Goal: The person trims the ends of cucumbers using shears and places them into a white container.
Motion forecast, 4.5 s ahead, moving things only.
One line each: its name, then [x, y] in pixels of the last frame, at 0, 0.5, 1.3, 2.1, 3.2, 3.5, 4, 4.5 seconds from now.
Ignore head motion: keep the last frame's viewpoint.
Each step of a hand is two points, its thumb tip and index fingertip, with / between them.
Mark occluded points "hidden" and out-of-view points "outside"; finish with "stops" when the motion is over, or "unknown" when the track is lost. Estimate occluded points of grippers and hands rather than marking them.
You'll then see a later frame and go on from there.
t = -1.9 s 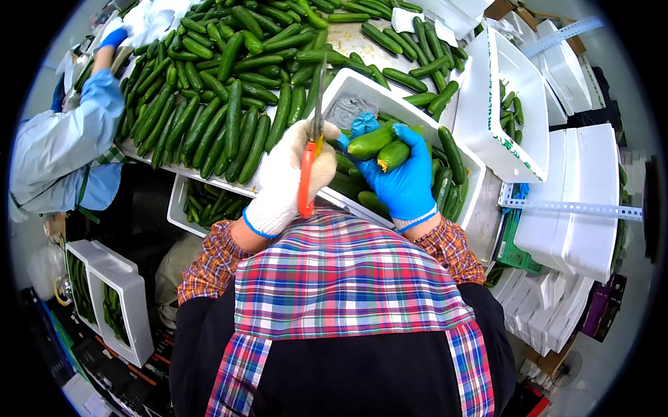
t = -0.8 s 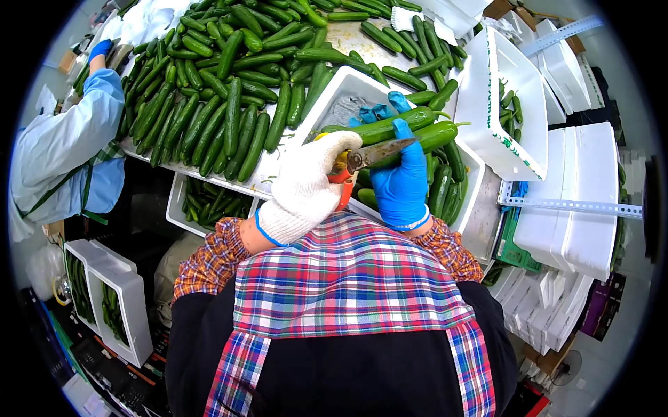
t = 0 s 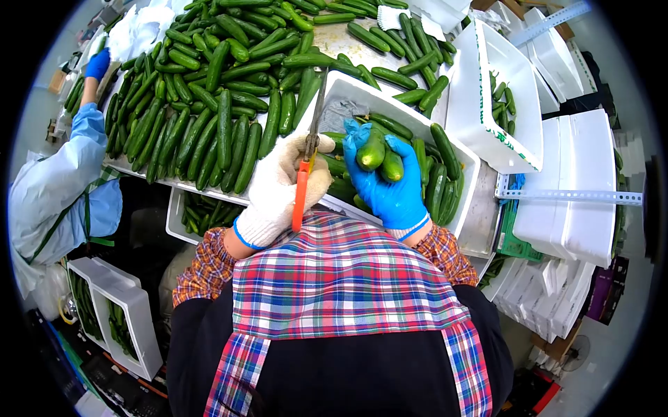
orange and yellow handled shears: [309, 154] [314, 165] [316, 174] [285, 180] [287, 179] [280, 178] [307, 162] [315, 161]
pair of green cucumbers: [380, 156] [381, 157] [388, 161] [396, 62] [378, 51] stops
pair of green cucumbers: hidden hidden hidden [385, 160] [379, 167] [381, 164] [409, 139] [399, 157]
left hand: [329, 175]/[326, 142] [319, 181]/[311, 148] [318, 188]/[326, 150] [298, 186]/[294, 161] [299, 188]/[296, 164] [295, 188]/[291, 164] [307, 174]/[309, 136] [310, 171]/[322, 135]
right hand: [393, 138]/[358, 126] [378, 153]/[360, 125] [376, 179]/[369, 135] [408, 45]/[395, 48] [384, 190]/[366, 160] [388, 186]/[371, 162] [437, 126]/[413, 107] [425, 142]/[398, 122]

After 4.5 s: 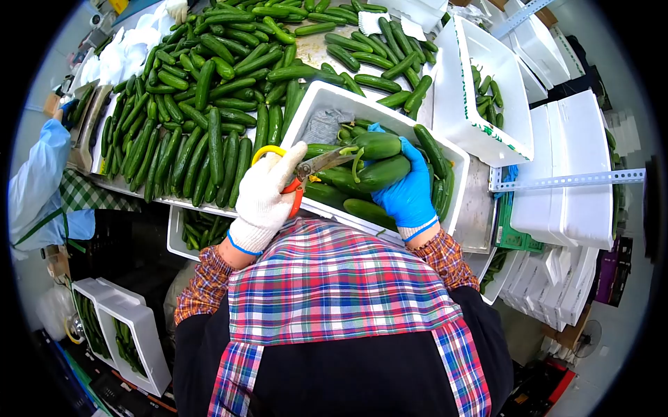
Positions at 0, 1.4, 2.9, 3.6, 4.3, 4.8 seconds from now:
orange and yellow handled shears: [300, 171] [307, 184] [328, 165] [257, 168] stops
pair of green cucumbers: [380, 160] [377, 161] [349, 179] hidden hidden hidden
left hand: [297, 180]/[304, 145] [300, 186]/[318, 158] [357, 177]/[335, 140] [275, 169]/[273, 156] [269, 173]/[269, 161] [272, 175]/[271, 162]
right hand: [406, 142]/[379, 126] [403, 144]/[372, 129] [334, 182]/[337, 153] [356, 52]/[338, 59] [322, 141]/[320, 138] [319, 180]/[306, 169]

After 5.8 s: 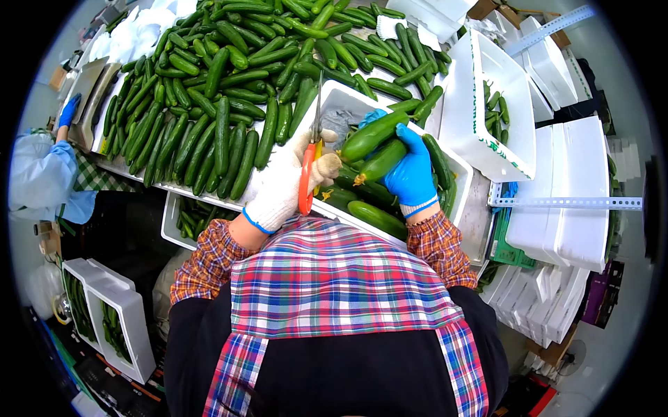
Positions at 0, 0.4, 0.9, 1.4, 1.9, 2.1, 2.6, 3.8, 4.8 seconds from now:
orange and yellow handled shears: [313, 148] [331, 159] [351, 157] [340, 164] [329, 174] [331, 172] [327, 162] [333, 156] [327, 160]
pair of green cucumbers: [378, 147] [382, 155] [392, 162] [388, 156] [392, 160] [385, 156] [394, 159] [398, 149] [378, 153]
left hand: [339, 158]/[333, 138] [354, 170]/[342, 125] [379, 200]/[358, 145] [375, 191]/[365, 167] [344, 157]/[350, 175] [342, 153]/[347, 181] [355, 184]/[348, 156] [356, 179]/[344, 152] [346, 182]/[346, 143]
right hand: [402, 128]/[378, 111] [407, 141]/[384, 122] [412, 151]/[398, 121] [400, 162]/[379, 136] [399, 173]/[393, 121] [388, 162]/[375, 131] [401, 166]/[386, 126] [388, 157]/[403, 121] [396, 142]/[368, 121]

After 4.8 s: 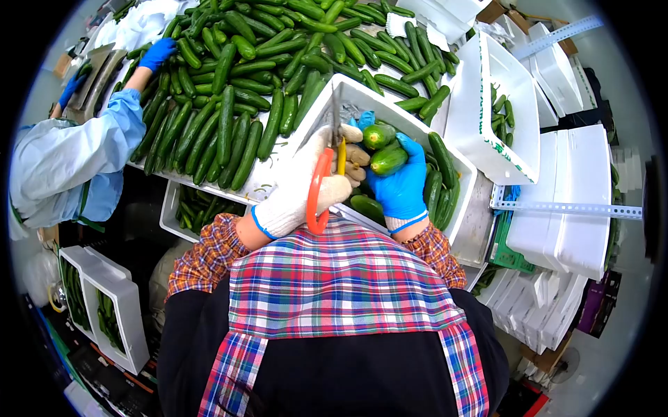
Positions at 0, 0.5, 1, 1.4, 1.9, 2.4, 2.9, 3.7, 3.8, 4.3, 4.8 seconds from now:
orange and yellow handled shears: [332, 153] [335, 145] [322, 144] [340, 153] [322, 138] [317, 148] [326, 152] [321, 168] [321, 171] [313, 174] [306, 176]
pair of green cucumbers: [384, 148] [399, 145] [381, 155] [377, 159] [370, 166] [380, 164] [376, 168] [391, 160] [391, 165] [388, 192] [380, 192]
left hand: [351, 176]/[352, 136] [364, 173]/[353, 144] [340, 158]/[340, 118] [351, 168]/[348, 122] [346, 148]/[339, 121] [339, 177]/[335, 141] [347, 181]/[344, 153] [323, 185]/[325, 154] [322, 186]/[330, 153] [313, 192]/[322, 159] [311, 201]/[316, 183]
right hand: [404, 138]/[376, 116] [417, 140]/[402, 110] [399, 143]/[370, 122] [393, 145]/[374, 133] [385, 151]/[364, 137] [393, 155]/[374, 133] [385, 160]/[372, 138] [381, 182]/[381, 131] [378, 189]/[389, 132] [388, 208]/[364, 166] [376, 207]/[355, 170]

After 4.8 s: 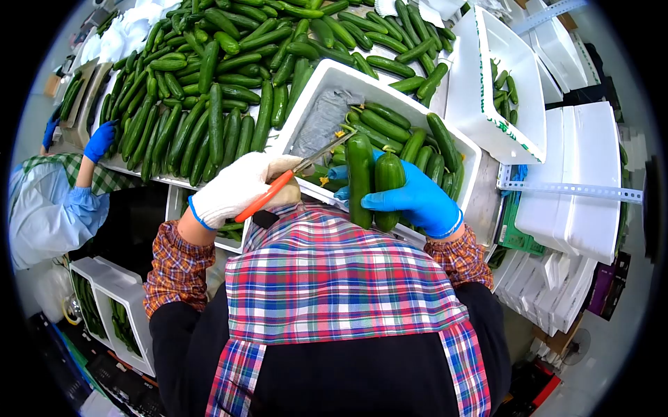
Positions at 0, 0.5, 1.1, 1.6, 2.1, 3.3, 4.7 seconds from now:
orange and yellow handled shears: [295, 171] [290, 156] [326, 131] [289, 139] [220, 186] [266, 216] [319, 147]
pair of green cucumbers: [374, 183] [379, 176] [368, 183] [344, 186] [287, 210] [331, 190] [363, 144]
left hand: [302, 197]/[308, 177] [315, 182]/[310, 149] [347, 168]/[338, 123] [311, 176]/[311, 133] [247, 206]/[240, 173] [270, 231]/[266, 196] [346, 165]/[335, 135]
right hand: [369, 201]/[346, 161] [377, 178]/[355, 153] [358, 190]/[350, 157] [333, 194]/[325, 164] [280, 216]/[268, 208] [313, 214]/[302, 186] [377, 122]/[364, 116]

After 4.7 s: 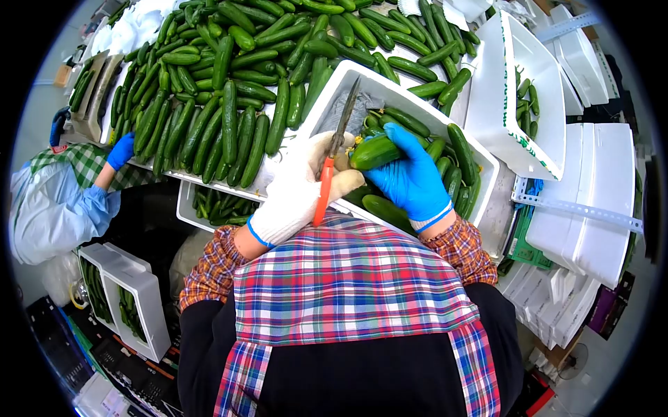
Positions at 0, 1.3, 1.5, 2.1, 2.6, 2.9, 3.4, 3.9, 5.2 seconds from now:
orange and yellow handled shears: [332, 156] [264, 156] [266, 162] [309, 167] [303, 163] [312, 164] [326, 163] [318, 164] [355, 160]
dark green long-stemmed cucumber: hidden hidden hidden [397, 156] [388, 149] [387, 155] [375, 155] [380, 163] [386, 162]
left hand: [358, 177]/[349, 144] [285, 160]/[283, 142] [288, 174]/[286, 153] [326, 187]/[325, 157] [326, 181]/[322, 153] [340, 192]/[330, 149] [344, 181]/[350, 161] [332, 172]/[346, 157] [363, 174]/[362, 132]
right hand: [393, 131]/[380, 124] [378, 194]/[376, 165] [380, 190]/[382, 161] [418, 158]/[391, 120] [407, 135]/[387, 121] [399, 139]/[382, 127] [395, 132]/[369, 122] [404, 158]/[374, 123] [386, 176]/[388, 144]

